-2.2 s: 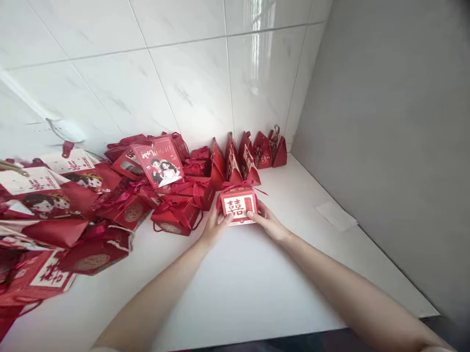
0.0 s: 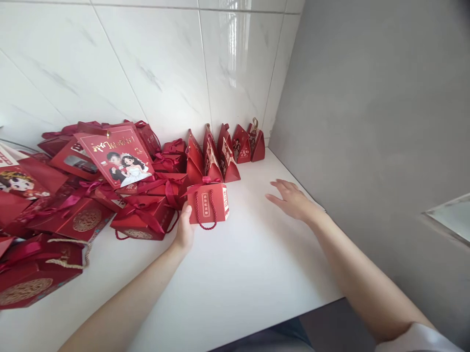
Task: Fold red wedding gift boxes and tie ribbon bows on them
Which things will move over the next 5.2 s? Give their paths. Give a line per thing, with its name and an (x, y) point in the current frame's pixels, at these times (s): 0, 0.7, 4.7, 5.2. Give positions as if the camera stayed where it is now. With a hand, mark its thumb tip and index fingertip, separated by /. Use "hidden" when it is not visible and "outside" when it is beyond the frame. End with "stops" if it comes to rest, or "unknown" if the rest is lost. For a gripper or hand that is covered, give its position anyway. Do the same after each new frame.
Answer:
white paper tissue: (312, 204) (298, 181) (325, 233) (325, 233)
left hand: (188, 205)/(196, 196) (193, 206)/(200, 198) (185, 208)/(196, 200) (184, 203)/(212, 208)
right hand: (266, 197)/(269, 186) (271, 184)/(279, 174) unknown

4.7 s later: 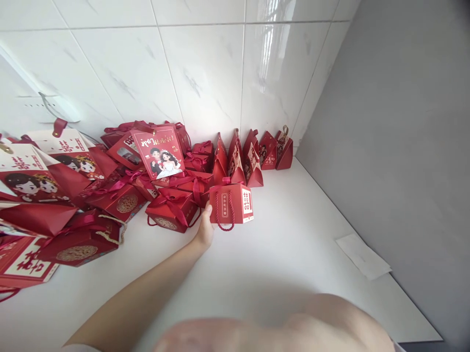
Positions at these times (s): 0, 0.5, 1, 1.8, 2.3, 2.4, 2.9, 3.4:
red gift box with double-happiness panel: (231, 203) (233, 202) (243, 200) (243, 201) (244, 198) (245, 202) (237, 214) (240, 214)
left hand: (210, 203)/(220, 198) (209, 198)/(235, 207) (228, 211)/(233, 200) (230, 209)/(232, 200) (217, 203)/(229, 200) (207, 199)/(223, 197) (217, 207)/(221, 198) (204, 202)/(215, 200)

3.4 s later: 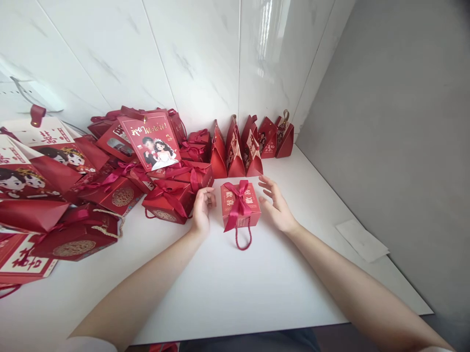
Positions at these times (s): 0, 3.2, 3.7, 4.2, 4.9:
triangular red box with cream flap and gold strap: (29, 215) (29, 215) (29, 215) (29, 215) (30, 186)
left hand: (202, 193)/(213, 191) outside outside unknown
right hand: (261, 197)/(261, 178) (256, 211)/(255, 203) (255, 211)/(254, 204) (254, 210)/(252, 204) (254, 210)/(250, 204)

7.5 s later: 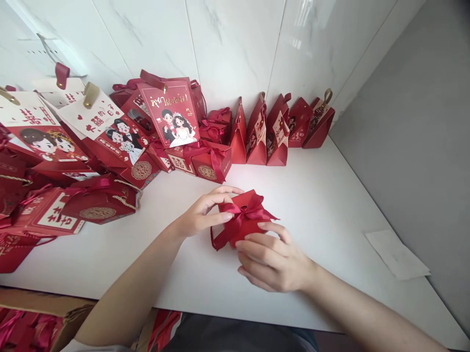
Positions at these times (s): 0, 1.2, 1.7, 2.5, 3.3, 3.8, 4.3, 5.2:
left hand: (233, 216)/(234, 217) (234, 202)/(221, 213) (235, 208)/(230, 211) (230, 218)/(232, 220) (222, 220)/(227, 223) (229, 223)/(230, 226) (230, 224)/(233, 225) (226, 224)/(235, 226)
right hand: (244, 263)/(243, 264) (256, 267)/(243, 262) (270, 208)/(267, 209) (261, 217)/(257, 192) (268, 227)/(259, 216) (266, 219)/(261, 213) (260, 226)/(252, 212) (255, 232)/(248, 208)

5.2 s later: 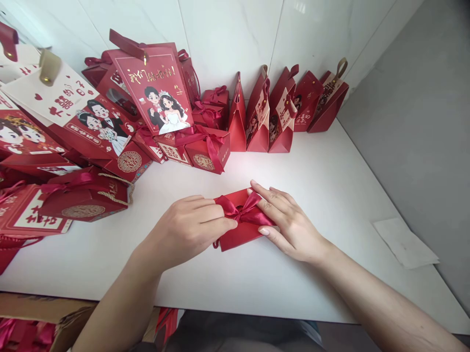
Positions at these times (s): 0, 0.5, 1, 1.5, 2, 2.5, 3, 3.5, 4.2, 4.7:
red hexagonal box with gold medallion and bow: (242, 218) (241, 220) (240, 221) (238, 219) (242, 209) (242, 208) (242, 208) (241, 209) (241, 213) (242, 214)
left hand: (225, 222)/(236, 224) (229, 225)/(236, 230) (231, 240)/(229, 242) (228, 230)/(190, 241) (225, 217)/(208, 230) (226, 220)/(205, 231) (227, 222)/(208, 236) (222, 242)/(208, 249) (241, 206)/(239, 206) (228, 202)/(233, 197)
right hand: (258, 229)/(249, 202) (258, 225)/(247, 200) (256, 228)/(246, 197) (256, 229)/(247, 196) (255, 222)/(254, 189) (261, 215)/(254, 193) (261, 215)/(253, 190) (256, 220)/(253, 187) (256, 223)/(247, 193) (270, 210)/(252, 204)

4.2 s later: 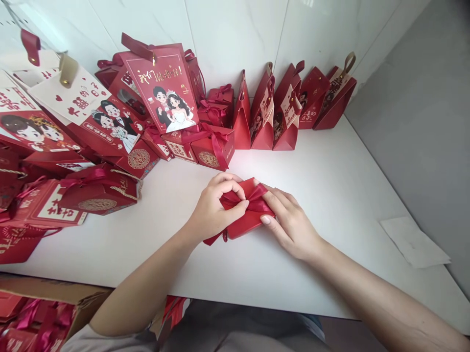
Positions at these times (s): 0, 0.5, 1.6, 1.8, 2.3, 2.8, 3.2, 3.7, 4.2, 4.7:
left hand: (245, 200)/(243, 201) (232, 196)/(237, 191) (230, 184)/(231, 207) (234, 184)/(226, 205) (230, 175)/(232, 198) (231, 175)/(241, 180) (234, 176)/(244, 181) (239, 180)/(248, 183) (240, 182)/(249, 184) (244, 196)/(243, 209)
right hand: (259, 216)/(251, 188) (273, 204)/(255, 198) (264, 211)/(282, 222) (265, 220)/(284, 228) (269, 212)/(272, 211) (273, 215)/(262, 216) (264, 211)/(264, 205) (261, 207)/(253, 208) (274, 211)/(255, 212) (259, 219)/(260, 210)

